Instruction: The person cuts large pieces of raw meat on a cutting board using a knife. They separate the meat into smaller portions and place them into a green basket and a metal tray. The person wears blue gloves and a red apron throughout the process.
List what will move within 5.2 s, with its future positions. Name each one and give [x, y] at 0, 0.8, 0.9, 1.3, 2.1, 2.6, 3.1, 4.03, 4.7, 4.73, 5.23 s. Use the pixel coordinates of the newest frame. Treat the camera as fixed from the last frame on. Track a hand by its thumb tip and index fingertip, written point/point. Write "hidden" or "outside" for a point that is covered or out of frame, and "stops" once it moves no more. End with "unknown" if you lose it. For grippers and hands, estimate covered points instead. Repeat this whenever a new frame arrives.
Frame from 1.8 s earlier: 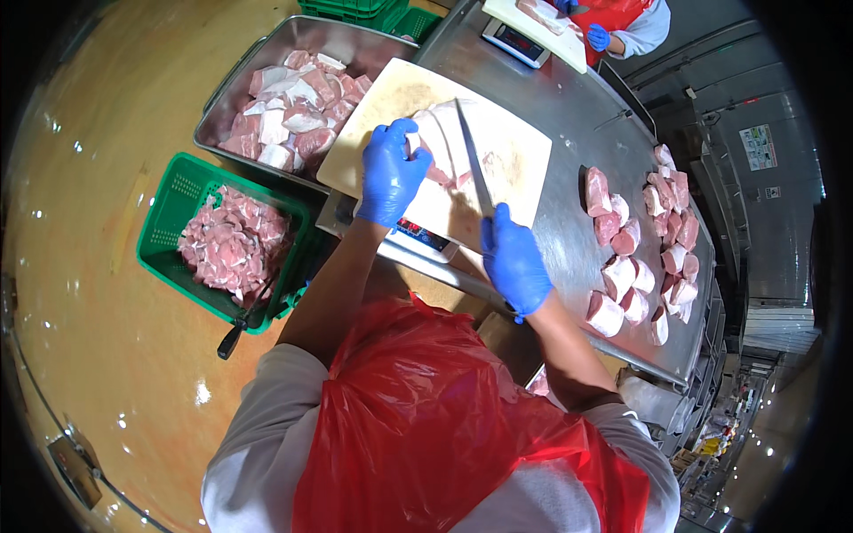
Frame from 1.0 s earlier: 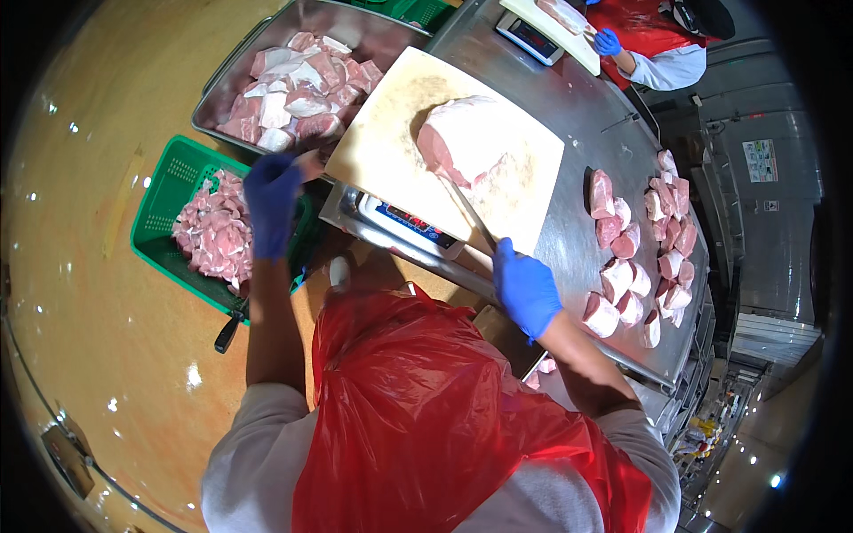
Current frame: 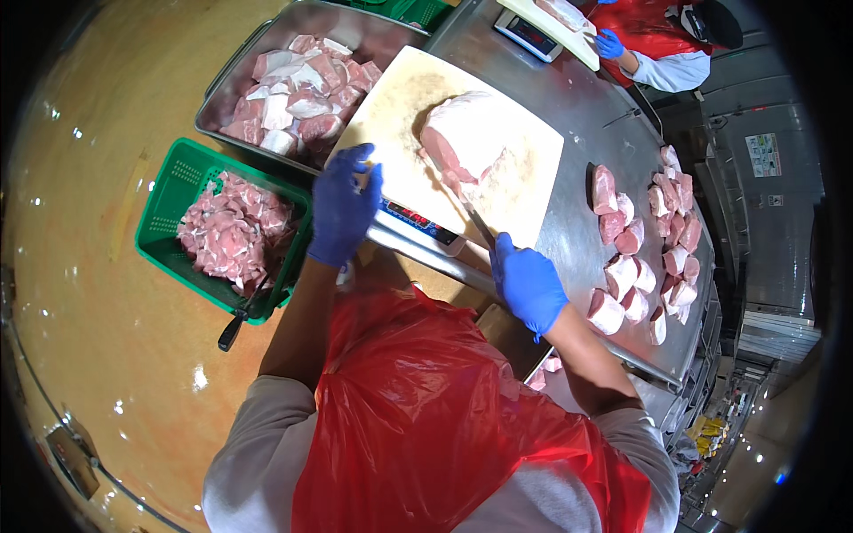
long knife with black handle: [477, 221] [520, 184] [540, 149] [516, 139] [469, 145] [528, 213] [448, 153] [489, 206] [477, 167] [476, 168] [453, 163]
rounded fat-capped pork chunk: [465, 136] [465, 136] [465, 136] [475, 140] [457, 133] [457, 133] [457, 133] [457, 133] [447, 136] [448, 137] [466, 137]
thin strip of pork: hidden hidden hidden hidden [455, 172] [454, 176] [441, 166] [357, 184] hidden hidden hidden
left hand: [377, 170]/[371, 150] [243, 199]/[227, 188] [312, 163]/[298, 138] [442, 139]/[434, 93] [440, 173]/[442, 166] [436, 183]/[433, 174] [441, 172]/[433, 176] [328, 190]/[319, 196] [418, 111]/[430, 99] [415, 111]/[424, 99] [407, 180]/[405, 167]
right hand: [492, 257]/[501, 247] [521, 210]/[521, 215] [532, 164]/[528, 175] [511, 144]/[498, 152] [474, 173]/[481, 175] [542, 232]/[547, 226] [460, 178]/[472, 178] [506, 219]/[511, 213] [480, 174]/[467, 186] [479, 181]/[468, 192] [462, 192]/[472, 189]

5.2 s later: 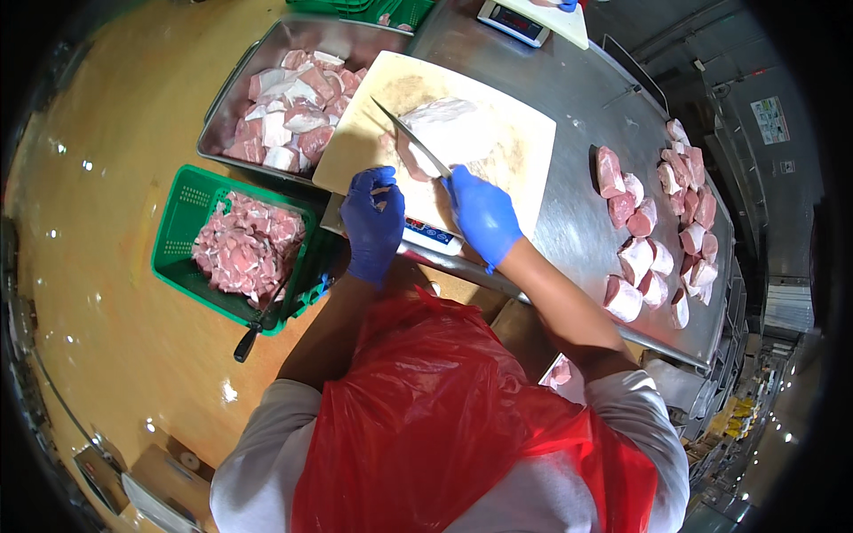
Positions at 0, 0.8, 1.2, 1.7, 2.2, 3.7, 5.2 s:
long knife with black handle: [437, 163] [427, 153] [473, 222] [407, 155] [503, 237] [518, 210] [394, 149]
rounded fat-capped pork chunk: [443, 135] [443, 135] [443, 135] [443, 135] [443, 135] [425, 142] [424, 144]
broad thin pork slice: hidden [409, 160] [399, 169] [397, 184] [244, 223] hidden hidden
left hand: [392, 185]/[388, 173] [408, 162]/[397, 166] [381, 171]/[371, 171] [388, 191]/[376, 181] [227, 238]/[219, 233] [393, 167]/[392, 130] [438, 120]/[447, 113]
right hand: [450, 191]/[460, 187] [440, 186]/[449, 179] [499, 251]/[500, 238] [432, 196]/[437, 180] [516, 258]/[521, 252] [529, 233]/[533, 233] [422, 178]/[425, 164]

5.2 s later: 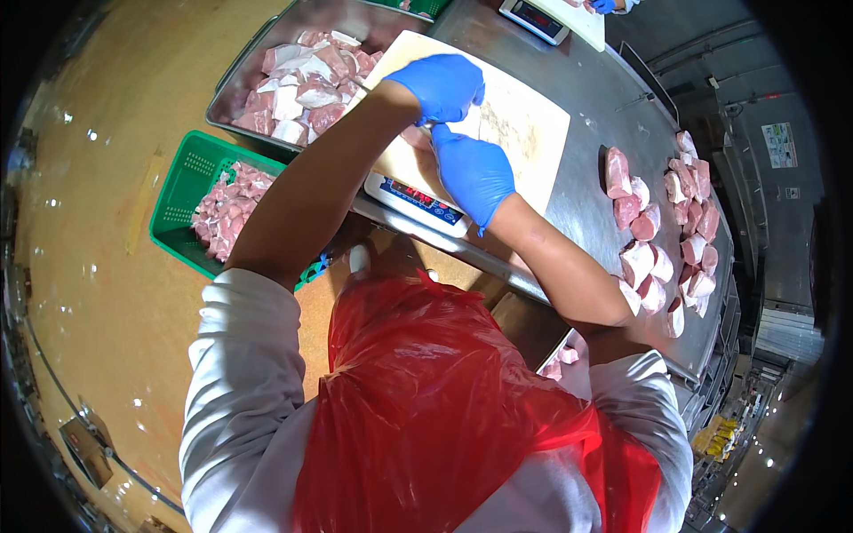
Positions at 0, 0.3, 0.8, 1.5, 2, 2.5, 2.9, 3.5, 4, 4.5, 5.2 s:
long knife with black handle: [416, 123] [486, 181] [507, 170] [341, 243] [524, 164] [511, 198] [444, 128] [494, 210] [453, 237] [557, 142] [576, 355]
rounded fat-capped pork chunk: [446, 120] [454, 126] [449, 110] [449, 110] [449, 110] [463, 114] [465, 121] [463, 109] [463, 109] [457, 106] hidden
thin pink pork slice: hidden [452, 161] [500, 138] hidden hidden hidden hidden hidden hidden hidden hidden
left hand: [462, 99]/[471, 94] [453, 101]/[462, 100] [439, 178]/[437, 173] [296, 200]/[295, 180] [344, 126]/[334, 106] [469, 94]/[483, 61] [457, 96]/[490, 91] [438, 138]/[446, 112] [234, 208]/[229, 197] [490, 125]/[491, 90] [607, 174]/[625, 166]
right hand: [441, 154]/[445, 140] [503, 199]/[509, 190] [516, 200]/[523, 197] [372, 258]/[378, 248] [537, 198]/[539, 196] [525, 222]/[529, 216] [458, 156]/[465, 150] [510, 233]/[513, 227] [479, 254]/[483, 244] [556, 166]/[549, 178] [566, 363]/[559, 365]

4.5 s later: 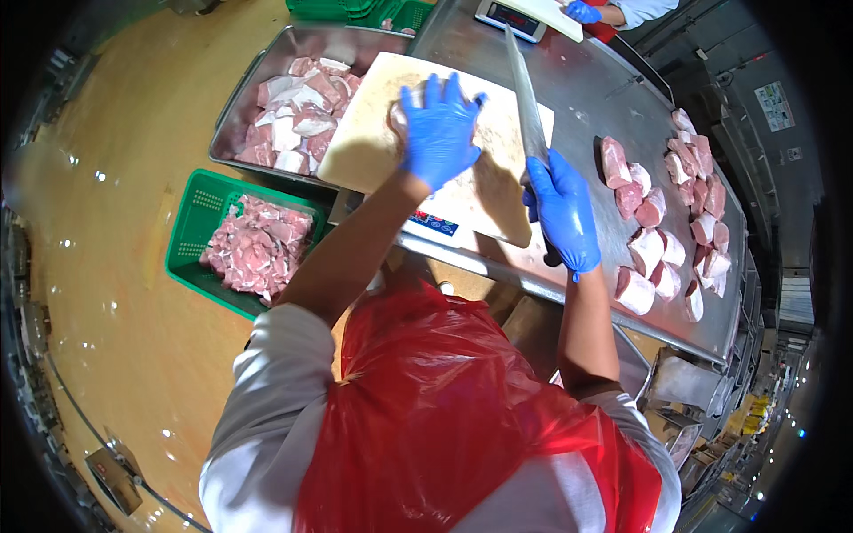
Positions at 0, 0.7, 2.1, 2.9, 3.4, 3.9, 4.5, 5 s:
long knife with black handle: [534, 140] [592, 352] [608, 273] [604, 200] [580, 220] [442, 156] [531, 188] [530, 193]
oblong fat-capped pork chunk: [634, 290] [634, 290] [487, 130] [468, 134] stops
narrow pork trimming: hidden hidden hidden hidden hidden hidden [486, 182] [472, 193]
left hand: [471, 133]/[467, 98] [598, 164]/[616, 153] [464, 153]/[456, 120] [311, 159]/[308, 147] [403, 172]/[397, 153] [431, 177]/[428, 177] [469, 195]/[466, 186] [466, 198]/[464, 195]
right hand: [535, 164]/[532, 177] [582, 360]/[576, 364] [602, 286]/[595, 292] [596, 218]/[589, 228] [572, 238]/[570, 242] [459, 185]/[464, 175] [543, 215]/[550, 211] [548, 209]/[553, 203]

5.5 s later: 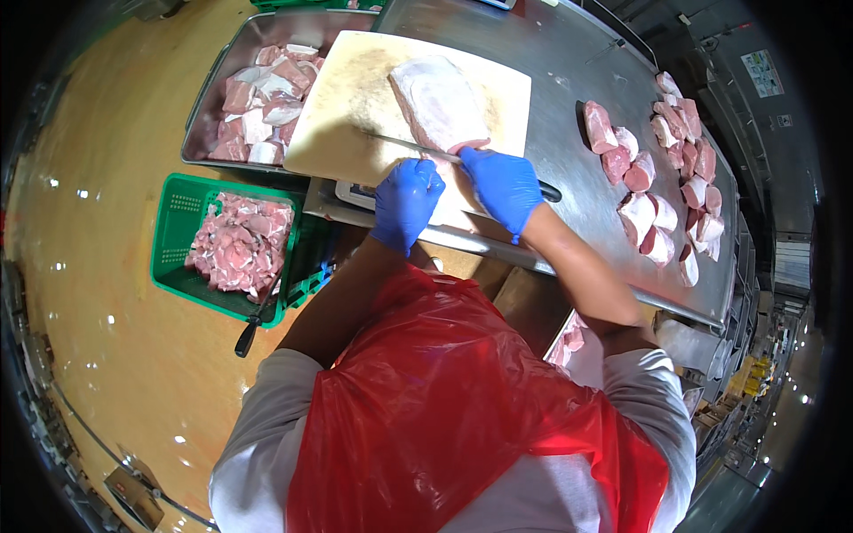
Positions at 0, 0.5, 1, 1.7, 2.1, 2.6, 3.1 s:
long knife with black handle: [450, 157] [588, 169] [535, 134] [573, 129] [515, 101] [500, 158] [426, 175]
oblong fat-capped pork chunk: [440, 105] [440, 105] [440, 108] [441, 131] [436, 120] [441, 127] [443, 125]
narrow pork trimming: [312, 212] [232, 248] hidden hidden hidden hidden hidden
left hand: [435, 179]/[433, 171] [227, 241]/[217, 230] [403, 55]/[393, 36] [306, 139]/[307, 130] [400, 113]/[398, 95] [396, 157]/[396, 143] [395, 161]/[393, 156]
right hand: [468, 171]/[470, 162] [580, 191]/[577, 195] [523, 145]/[512, 149] [565, 133]/[548, 133] [510, 99]/[494, 103] [493, 177]/[493, 183] [450, 212]/[452, 197]

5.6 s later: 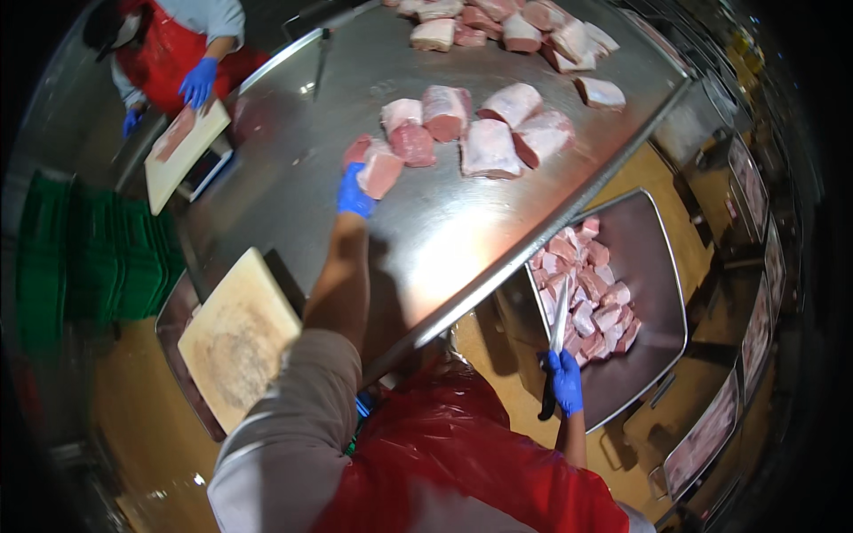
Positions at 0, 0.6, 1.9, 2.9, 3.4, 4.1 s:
long knife with black handle: [556, 340] [405, 277] [241, 407] [259, 382] [229, 325] [291, 385]
lean pink pork chunk: [375, 167] [234, 373] [227, 395] stops
left hand: [362, 158]/[377, 156] [239, 377]/[213, 363] [257, 411]/[252, 413] [234, 439]/[217, 436] [244, 413]/[240, 413] [262, 404]/[263, 409]
right hand: [551, 347]/[544, 349] [410, 296]/[409, 297] [263, 413]/[256, 407] [268, 396]/[271, 397] [234, 337]/[244, 339] [312, 386]/[301, 381]

